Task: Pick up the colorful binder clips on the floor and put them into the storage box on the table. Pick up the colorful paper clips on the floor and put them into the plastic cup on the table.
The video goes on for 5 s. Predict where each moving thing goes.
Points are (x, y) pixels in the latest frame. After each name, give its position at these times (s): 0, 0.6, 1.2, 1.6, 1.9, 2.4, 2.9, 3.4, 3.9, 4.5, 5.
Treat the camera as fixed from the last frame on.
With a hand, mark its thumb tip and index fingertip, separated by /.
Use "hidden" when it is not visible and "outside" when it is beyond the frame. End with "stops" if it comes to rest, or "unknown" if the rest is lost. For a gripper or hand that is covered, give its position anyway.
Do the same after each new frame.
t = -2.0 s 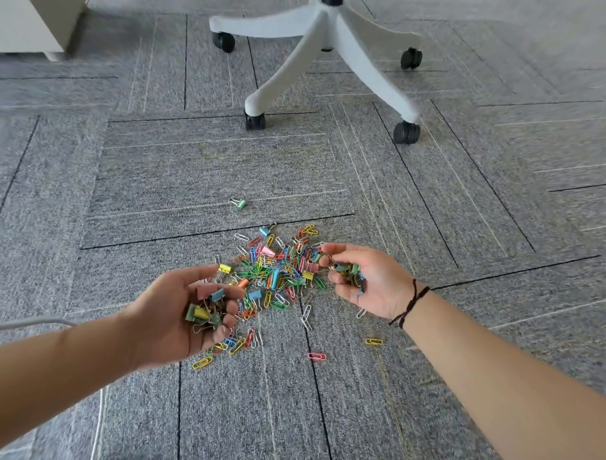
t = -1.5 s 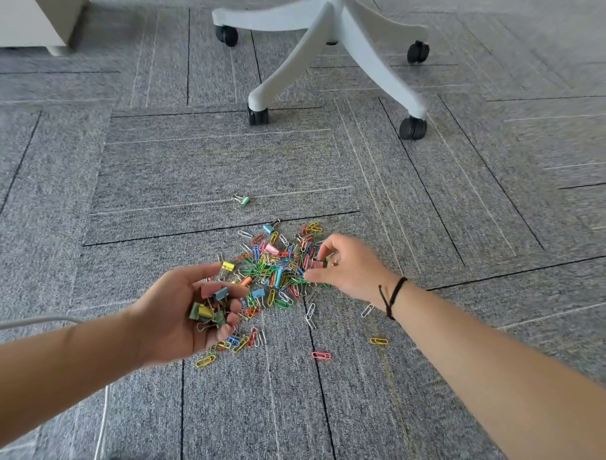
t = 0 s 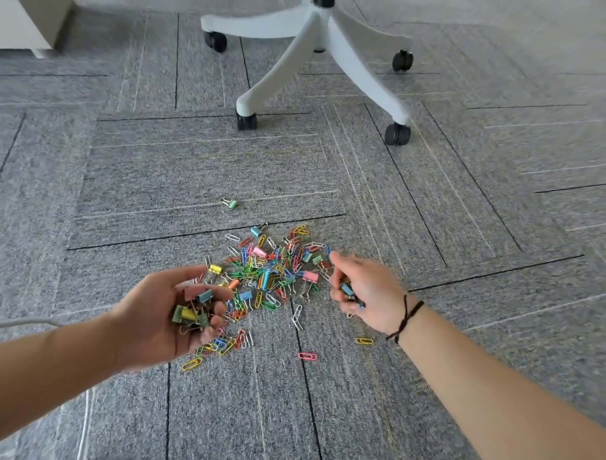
handful of colorful binder clips: (193, 308) (192, 309) (192, 305) (201, 290) (217, 247) hidden hidden hidden hidden hidden hidden
handful of colorful binder clips: (348, 291) (349, 287) (350, 283) (348, 273) (346, 261) hidden hidden hidden hidden hidden hidden
small pink binder clip: (311, 276) (308, 275) (325, 256) (338, 240) (323, 221) hidden hidden hidden hidden hidden hidden
left hand: (213, 272)/(234, 301) (213, 274)/(234, 302) (212, 270)/(233, 297) (218, 259)/(241, 281) (225, 220)/(252, 221) unknown
right hand: (330, 255)/(333, 280) (305, 278)/(317, 267) (324, 261)/(319, 267) (335, 243)/(328, 252) (323, 232)/(310, 230) unknown

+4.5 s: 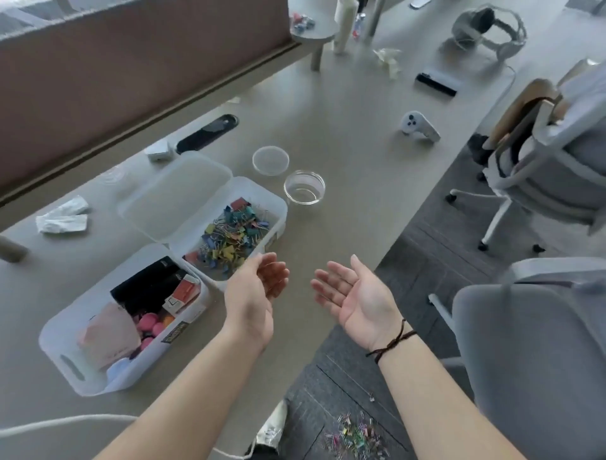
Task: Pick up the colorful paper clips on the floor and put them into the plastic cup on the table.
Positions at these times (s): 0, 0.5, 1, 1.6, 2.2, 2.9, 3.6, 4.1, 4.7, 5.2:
mint green binder clip: (374, 403) (374, 403) (374, 403) (374, 403) (369, 406) (363, 409) (355, 411) (358, 415) (360, 420) (358, 414)
small light blue binder clip: (373, 425) (373, 425) (373, 425) (373, 425) (373, 425) (385, 423) hidden hidden hidden hidden
pink binder clip: (367, 436) (367, 436) (367, 436) (367, 436) (367, 436) (367, 436) (367, 436) (369, 440) (378, 433) (363, 415)
left hand: (261, 259)/(276, 259) (415, 419)/(424, 426) (361, 394)/(366, 398) (374, 402)/(378, 395) (367, 406)/(371, 409) (376, 396)/(377, 418) (370, 416)/(365, 420) (365, 419)/(362, 422) (376, 413)/(372, 427) (373, 409)/(367, 419)
right hand: (350, 259)/(327, 268) outside outside (386, 435)/(387, 431) (383, 434)/(383, 426) (386, 425)/(380, 422) (370, 435)/(369, 431) (367, 441)/(370, 436) (376, 435)/(376, 431) (382, 429)/(381, 436)

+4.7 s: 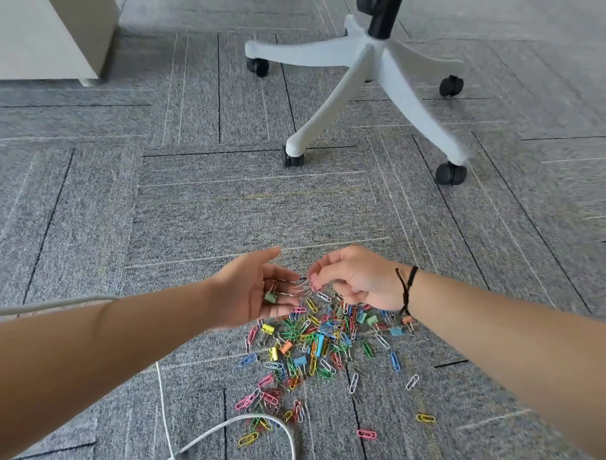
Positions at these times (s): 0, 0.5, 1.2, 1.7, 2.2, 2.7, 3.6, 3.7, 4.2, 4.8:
mint green binder clip: (271, 297) (254, 291) (256, 295) (257, 299) (262, 301) (262, 302) (262, 302) (262, 302) (260, 307) (271, 305)
pink binder clip: (314, 281) (258, 278) (260, 282) (261, 285) (268, 288) (267, 288) (267, 288) (268, 289) (267, 294) hidden
large blue binder clip: hidden hidden (342, 315) (331, 303) (332, 269) (348, 310) (348, 291) (348, 288) (348, 277) (342, 264)
large teal binder clip: (319, 344) (319, 344) (319, 344) (319, 344) (319, 344) (319, 344) (332, 323) (343, 321) (327, 284) (314, 267)
left hand: (282, 253)/(299, 284) (269, 251)/(271, 277) (273, 249)/(270, 278) (275, 249)/(273, 282) (274, 247)/(293, 285) (275, 248)/(293, 286) (277, 250)/(294, 286) (277, 250)/(293, 287) (287, 272)/(292, 294) (304, 292)/(302, 297)
right hand: (314, 287)/(310, 282) (316, 264)/(323, 279) (352, 320)/(330, 304) (332, 314)/(330, 300) (334, 263)/(314, 278) (322, 299)/(325, 314) (326, 343)/(335, 319) (339, 336)/(346, 311) (315, 305)/(330, 283) (307, 282)/(325, 265)

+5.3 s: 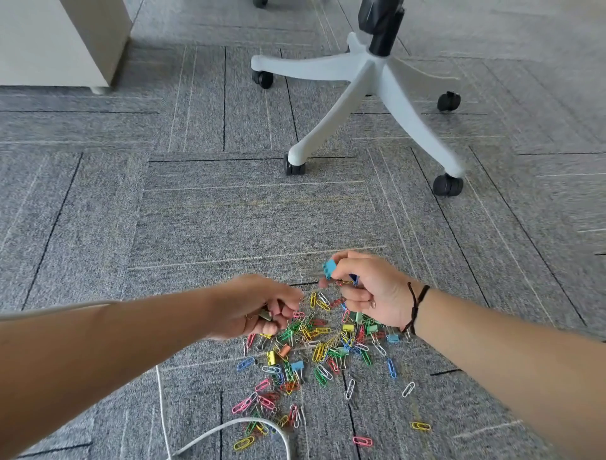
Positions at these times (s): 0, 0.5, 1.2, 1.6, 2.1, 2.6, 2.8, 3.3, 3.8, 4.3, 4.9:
mint green binder clip: (264, 300) (258, 292) (247, 297) (226, 295) hidden hidden hidden hidden hidden hidden hidden
pink binder clip: hidden (261, 280) (251, 286) (230, 284) (235, 299) (241, 315) (244, 322) (236, 308) (246, 317) hidden hidden
large blue binder clip: (353, 278) (356, 275) hidden hidden (334, 302) (332, 319) (331, 318) (328, 315) (325, 312) (354, 304) (375, 303)
large teal binder clip: (329, 268) (344, 275) hidden hidden (331, 313) hidden hidden hidden (319, 320) hidden hidden
yellow binder clip: (266, 333) (266, 333) (266, 333) (266, 336) (320, 309) hidden hidden hidden (308, 321) (342, 309) hidden
yellow binder clip: (271, 358) (271, 358) (271, 358) (271, 358) (271, 358) (278, 351) (255, 315) (238, 295) (248, 305) hidden hidden
left hand: (300, 300)/(295, 311) (271, 254)/(283, 277) (256, 243)/(280, 280) (235, 245)/(256, 280) (278, 353)/(264, 348) (279, 360)/(264, 360) (261, 316)/(260, 327) (244, 267)/(264, 297) (256, 272)/(277, 306) (306, 350)/(285, 357) (303, 371)/(311, 358)
right hand: (333, 277)/(333, 265) (325, 255)/(333, 273) (274, 333)/(271, 315) (265, 334)/(263, 327) (308, 303)/(314, 309) (303, 320)/(313, 319) (294, 338)/(306, 333) (277, 346)/(285, 336) (304, 316)/(304, 321) (325, 286)/(338, 304) (347, 291)/(364, 306)

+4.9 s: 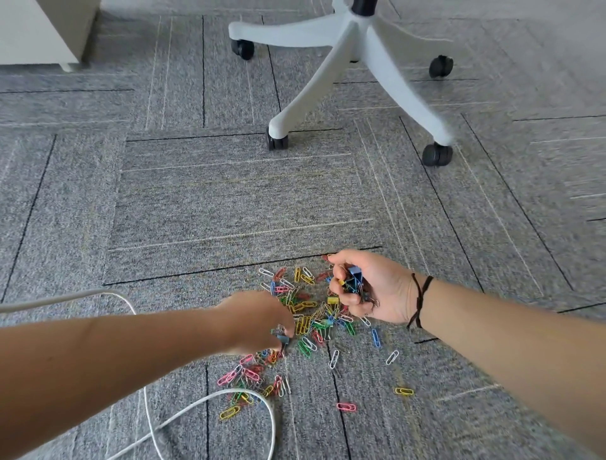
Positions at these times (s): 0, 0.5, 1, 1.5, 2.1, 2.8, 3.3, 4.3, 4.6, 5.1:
pink binder clip: hidden hidden (253, 278) (261, 282) hidden hidden (308, 292) (302, 293) (316, 296) (319, 285)
large blue binder clip: (355, 274) (362, 272) (371, 273) (400, 268) hidden hidden (424, 297) (427, 278) (405, 262) (349, 245)
large teal binder clip: hidden hidden hidden hidden hidden hidden hidden (421, 289) (391, 268) (336, 253)
yellow binder clip: hidden hidden hidden hidden (300, 278) (303, 282) (312, 282) (306, 282) (317, 284) (318, 273)
light blue binder clip: (283, 339) (273, 304) (262, 261) (276, 270) (308, 284) (310, 288) (324, 286) (317, 286) (334, 290) hidden
orange binder clip: (389, 301) (389, 301) (389, 301) (389, 301) (389, 301) (389, 301) (389, 301) (408, 265) (385, 246) hidden
left hand: (287, 343)/(296, 331) (286, 320)/(280, 325) (272, 228)/(276, 271) (286, 262)/(302, 266) (323, 254)/(336, 277) (324, 257)/(335, 284) (325, 252)/(346, 283) (317, 252)/(337, 281) (322, 256)/(346, 283) (314, 245)/(331, 262)
right hand: (328, 263)/(343, 278) (335, 263)/(350, 276) (344, 245)/(357, 280) (373, 247)/(390, 263) (373, 303)/(391, 284) (376, 295)/(386, 296) (397, 274)/(409, 294) (401, 261)/(410, 275) (378, 237)/(374, 251) (340, 235)/(328, 232)

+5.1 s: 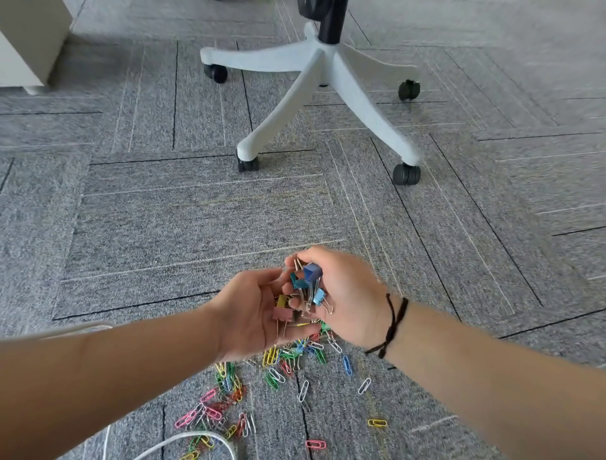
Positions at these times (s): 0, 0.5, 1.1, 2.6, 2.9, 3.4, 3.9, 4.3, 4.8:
large blue binder clip: (312, 272) (264, 308) (239, 311) (236, 326) stops
light blue binder clip: (342, 324) (342, 324) (342, 324) (342, 318) (268, 299) stops
mint green binder clip: (326, 326) (326, 326) (326, 326) (326, 326) (329, 318) (334, 315) (342, 331) (348, 338) (350, 328)
left hand: (279, 271)/(294, 290) (269, 270)/(291, 276) (261, 270)/(281, 271) (261, 280)/(284, 283) stops
right hand: (301, 262)/(290, 259) (258, 255)/(251, 271) (362, 277)/(357, 275) (337, 324)/(341, 312) (311, 324)/(321, 305) (320, 320)/(321, 293) (329, 342)/(330, 317) (336, 342)/(329, 320) (355, 339)/(341, 316)

